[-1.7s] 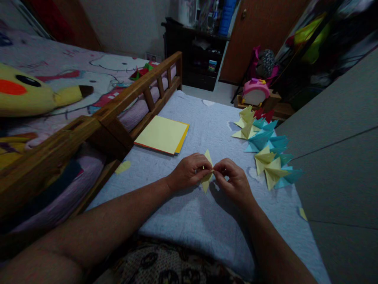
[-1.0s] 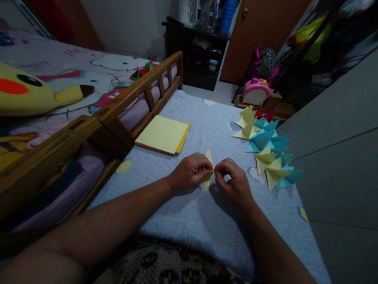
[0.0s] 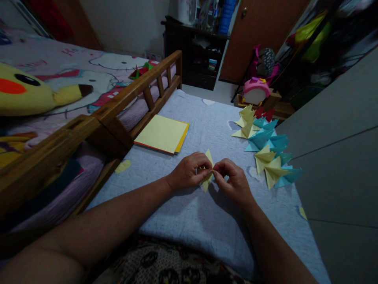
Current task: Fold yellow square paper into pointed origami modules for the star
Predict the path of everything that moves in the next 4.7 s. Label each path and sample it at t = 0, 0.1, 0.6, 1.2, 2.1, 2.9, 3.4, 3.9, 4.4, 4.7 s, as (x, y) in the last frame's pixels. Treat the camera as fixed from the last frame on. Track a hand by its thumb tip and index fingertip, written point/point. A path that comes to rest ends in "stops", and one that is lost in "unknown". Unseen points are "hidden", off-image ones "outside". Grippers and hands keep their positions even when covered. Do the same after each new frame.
folded yellow origami module: (208, 171) (208, 171) (209, 171) (210, 172) (214, 170) (212, 161) (209, 164) (212, 165) (217, 163) (211, 164)
left hand: (211, 171)/(209, 173) (211, 171)/(210, 173) (209, 170)/(209, 173) (211, 170)/(211, 169) (212, 167)/(210, 168) (207, 167)/(210, 162) (213, 174)/(208, 162) (206, 161)/(205, 163) (208, 159)/(205, 150) (210, 162)/(211, 162)
right hand: (214, 172)/(214, 174) (215, 172)/(215, 175) (214, 172)/(214, 169) (222, 167)/(225, 174) (221, 165)/(221, 167) (216, 170)/(213, 169) (216, 168)/(210, 162) (221, 164)/(220, 158) (224, 161)/(219, 162) (219, 164)/(214, 165)

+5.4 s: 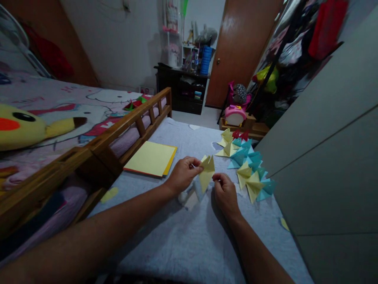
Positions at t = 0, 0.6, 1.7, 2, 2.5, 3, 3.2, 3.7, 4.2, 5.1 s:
folded yellow origami module: (207, 170) (226, 157) stops
left hand: (203, 168)/(202, 168) (219, 159)/(220, 159) (224, 159)/(222, 160) (222, 161)/(221, 153) (194, 177)/(198, 169) (158, 179)/(163, 159) (159, 177)/(163, 161) (155, 159)/(154, 152) (147, 158)/(148, 152) (155, 161)/(158, 158)
right hand: (216, 181)/(211, 179) (211, 187)/(206, 187) (211, 187)/(205, 187) (210, 188)/(205, 187) (210, 187)/(205, 188) (211, 187)/(207, 187) (211, 187)/(207, 187) (209, 187)/(205, 188) (172, 188)/(171, 168) (168, 176)/(163, 170)

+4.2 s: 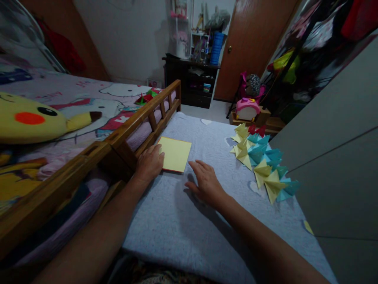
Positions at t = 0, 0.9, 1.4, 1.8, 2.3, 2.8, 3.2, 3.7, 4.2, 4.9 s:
yellow paper sheet: hidden hidden hidden (176, 154) (209, 158) (210, 171) (207, 177) (207, 183) (208, 183) (213, 188)
left hand: (162, 153)/(162, 147) (170, 156)/(172, 153) (169, 154)/(172, 151) (169, 152)/(172, 148) (184, 179)/(183, 167) (179, 167)/(179, 168) (182, 178)/(186, 161) (184, 174)/(187, 172) (200, 200)/(201, 188) (199, 197)/(196, 201)
right hand: (188, 184)/(187, 163) (183, 172)/(178, 166) (178, 175)/(176, 174) (189, 163)/(184, 164) (227, 165)/(223, 166) (224, 191)/(218, 190) (228, 194)/(221, 192) (224, 196)/(223, 200) (222, 198)/(222, 202) (229, 204)/(227, 210)

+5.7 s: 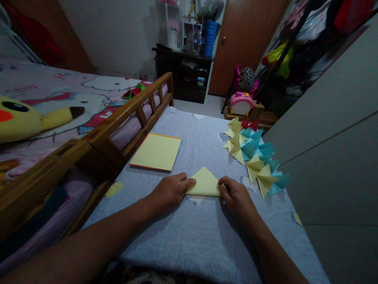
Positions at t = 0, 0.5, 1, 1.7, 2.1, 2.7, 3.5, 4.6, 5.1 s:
yellow paper sheet: (205, 184) (205, 184) (205, 183) (205, 183) (205, 185) (205, 189) (205, 197) stops
left hand: (188, 187)/(193, 188) (192, 192)/(194, 186) (194, 187)/(198, 177) (195, 189)/(200, 173) (196, 194)/(203, 173) (195, 192)/(198, 190) (198, 193)/(193, 198) (199, 191)/(191, 200) (200, 191)/(190, 201)
right hand: (221, 186)/(218, 188) (221, 186)/(218, 187) (220, 187)/(218, 185) (217, 188)/(216, 176) (215, 194)/(214, 181) (215, 190)/(216, 193) (214, 191)/(215, 199) (211, 191)/(216, 202) (211, 192)/(217, 203)

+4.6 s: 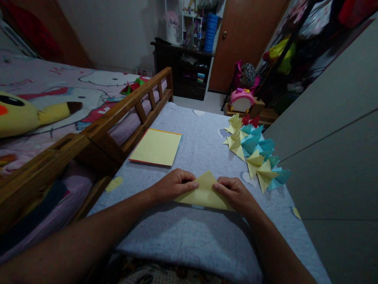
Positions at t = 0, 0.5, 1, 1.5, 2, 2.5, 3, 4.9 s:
left hand: (200, 186)/(192, 194) (200, 186)/(191, 195) (200, 186)/(190, 195) (200, 186)/(190, 196) (200, 186)/(189, 196) (198, 183)/(193, 191) (198, 181)/(192, 190) (201, 195)/(205, 193)
right hand: (212, 185)/(217, 196) (211, 186)/(217, 197) (212, 186)/(218, 198) (212, 185)/(218, 198) (211, 187)/(215, 194) (214, 185)/(216, 191) (211, 178)/(212, 186) (209, 175)/(209, 180)

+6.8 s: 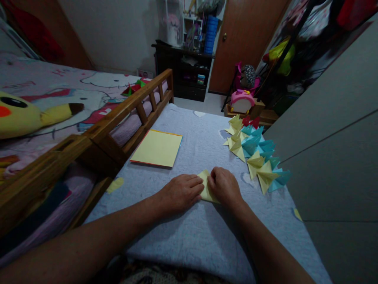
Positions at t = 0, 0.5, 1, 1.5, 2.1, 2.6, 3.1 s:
left hand: (202, 195)/(204, 193) (202, 195)/(203, 194) (198, 178)/(200, 182) (198, 181)/(195, 191) (198, 182)/(196, 191) stops
right hand: (211, 177)/(212, 178) (211, 176)/(212, 180) (212, 178)/(217, 181) (210, 181)/(210, 183) (209, 182)/(214, 187) stops

